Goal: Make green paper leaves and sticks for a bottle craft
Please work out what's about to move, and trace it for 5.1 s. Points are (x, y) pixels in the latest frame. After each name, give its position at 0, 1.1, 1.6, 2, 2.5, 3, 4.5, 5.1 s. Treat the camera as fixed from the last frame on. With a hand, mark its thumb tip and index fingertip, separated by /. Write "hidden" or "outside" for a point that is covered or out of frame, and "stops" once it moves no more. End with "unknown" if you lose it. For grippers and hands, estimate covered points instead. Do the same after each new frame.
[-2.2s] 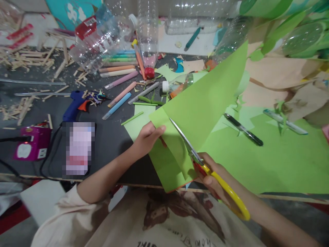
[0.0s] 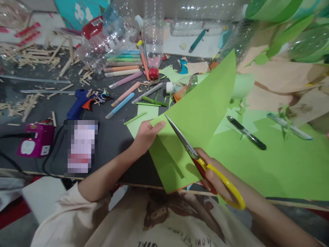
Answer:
scissors with red and yellow handles: (199, 161) (201, 161) (201, 165) (225, 164) (239, 155) (224, 133) (240, 123) (240, 123)
large green paper sheet: (200, 113) (212, 114) (211, 154) stops
green paper strip: hidden (171, 145) (163, 134) (169, 133) (177, 157) (164, 134) (195, 115) (194, 114)
left hand: (167, 123)/(162, 132) (170, 126)/(164, 134) (158, 116)/(159, 117) (171, 126)/(174, 123) (185, 148)/(169, 155) (164, 116)/(164, 125) (177, 125)/(175, 111) (170, 112)/(165, 105)
right hand: (202, 171)/(190, 165) (202, 170)/(190, 165) (201, 169)/(193, 170) (218, 172)/(212, 168) (224, 156)/(223, 151) (219, 138)/(219, 133) (197, 108)/(201, 111) (199, 116)/(205, 121)

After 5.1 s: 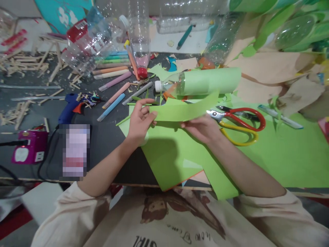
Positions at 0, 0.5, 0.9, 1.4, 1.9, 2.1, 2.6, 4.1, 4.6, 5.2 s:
green paper strip: (184, 111) (169, 140) (171, 129) (170, 131) (170, 133) (170, 134) (169, 138) (169, 137) (170, 130) (171, 133)
left hand: (160, 111)/(156, 105) (168, 117)/(165, 110) (168, 121)/(164, 116) (166, 122)/(166, 114) (171, 120)/(166, 123) (172, 120)/(166, 121) (170, 120)/(167, 122) (167, 118)/(163, 113) (168, 120)/(157, 129) (167, 122)/(158, 129)
right hand: (188, 113)/(196, 118) (167, 132)/(175, 130) (176, 118)/(180, 120) (176, 120)/(175, 117) (175, 123)/(168, 126) (176, 119)/(170, 117) (171, 125)/(169, 114) (168, 127)/(176, 131) (173, 120)/(178, 127) (170, 124)/(179, 129)

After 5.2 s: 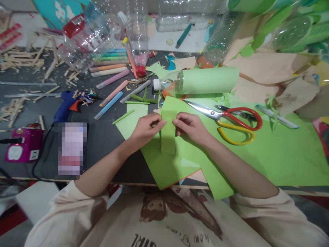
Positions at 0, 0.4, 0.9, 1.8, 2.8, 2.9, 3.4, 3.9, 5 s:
green paper strip: (169, 132) (166, 134) (166, 136) (168, 140) (167, 140) (169, 140) (166, 128) (170, 128) (170, 133)
left hand: (165, 120)/(156, 127) (164, 119)/(163, 123) (165, 119)/(161, 126) (164, 129)/(163, 132) (158, 128)/(159, 132) (156, 123)/(156, 127) (168, 129)/(167, 107) unknown
right hand: (168, 123)/(176, 128) (166, 129)/(174, 134) (167, 131)/(176, 135) (171, 129)/(172, 130) (168, 127)/(173, 132) (170, 123)/(176, 128) (172, 122)/(168, 113) (177, 116)/(175, 109) (170, 123)/(169, 118)

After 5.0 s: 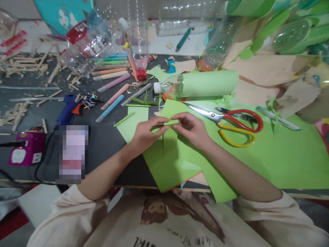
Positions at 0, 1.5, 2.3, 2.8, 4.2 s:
left hand: (169, 126)/(169, 122) (166, 122)/(166, 124) (164, 120)/(166, 120) (161, 126)/(175, 125) (169, 131)/(173, 119)
right hand: (171, 126)/(170, 121) (172, 126)/(173, 118) (171, 126)/(171, 104) (172, 126)/(172, 120) (187, 114)/(184, 122)

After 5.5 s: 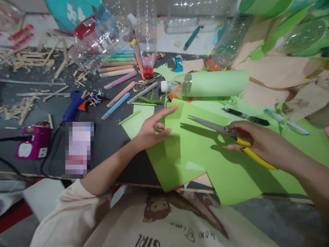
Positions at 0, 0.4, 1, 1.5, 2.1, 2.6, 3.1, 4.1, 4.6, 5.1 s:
scissors with red and yellow handles: (232, 133) (225, 140) (221, 140) (221, 140) (222, 140) (221, 142) (234, 135) (263, 124) stops
green paper strip: (173, 134) (174, 137) (175, 141) (174, 144) (173, 145) (172, 147) (169, 139) (168, 118) (162, 109) (177, 122)
white-capped bottle wrapped in green paper: (207, 84) (207, 84) (207, 84) (207, 84) (207, 84) (207, 84) (207, 84) (205, 84) (213, 120) (212, 128)
left hand: (175, 129)/(177, 109) (177, 135)/(181, 113) (177, 138)/(186, 118) (176, 138)/(187, 119) (173, 138)/(188, 120) (171, 138)/(189, 121) (166, 127)/(178, 111) (166, 109)/(155, 112) (158, 104)/(152, 97) (148, 121)/(164, 126)

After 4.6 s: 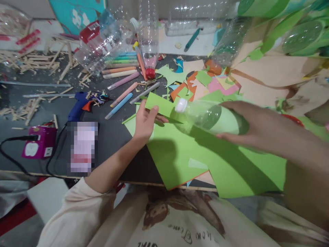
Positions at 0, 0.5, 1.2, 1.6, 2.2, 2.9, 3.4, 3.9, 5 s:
green paper strip: (164, 108) (180, 120) (175, 122) (175, 131) (168, 129) (163, 128) (160, 127) stops
white-capped bottle wrapped in green paper: (215, 119) (214, 127) (213, 124) (212, 128) (209, 126) (207, 127) (208, 125) (206, 125) (205, 125)
left hand: (160, 103)/(155, 97) (152, 119)/(167, 124) (174, 126)/(175, 109) (171, 128)/(176, 114) (171, 130)/(175, 114) (171, 135)/(174, 119) (171, 133)/(173, 118) (174, 134)/(173, 118) (176, 136)/(175, 118)
right hand: (214, 131)/(217, 107) (212, 137)/(212, 116) (209, 137)/(209, 113) (207, 136)/(206, 117) (200, 134)/(197, 116) (194, 138)/(192, 106) (183, 136)/(177, 110) (180, 135)/(177, 115) (177, 136)/(179, 119)

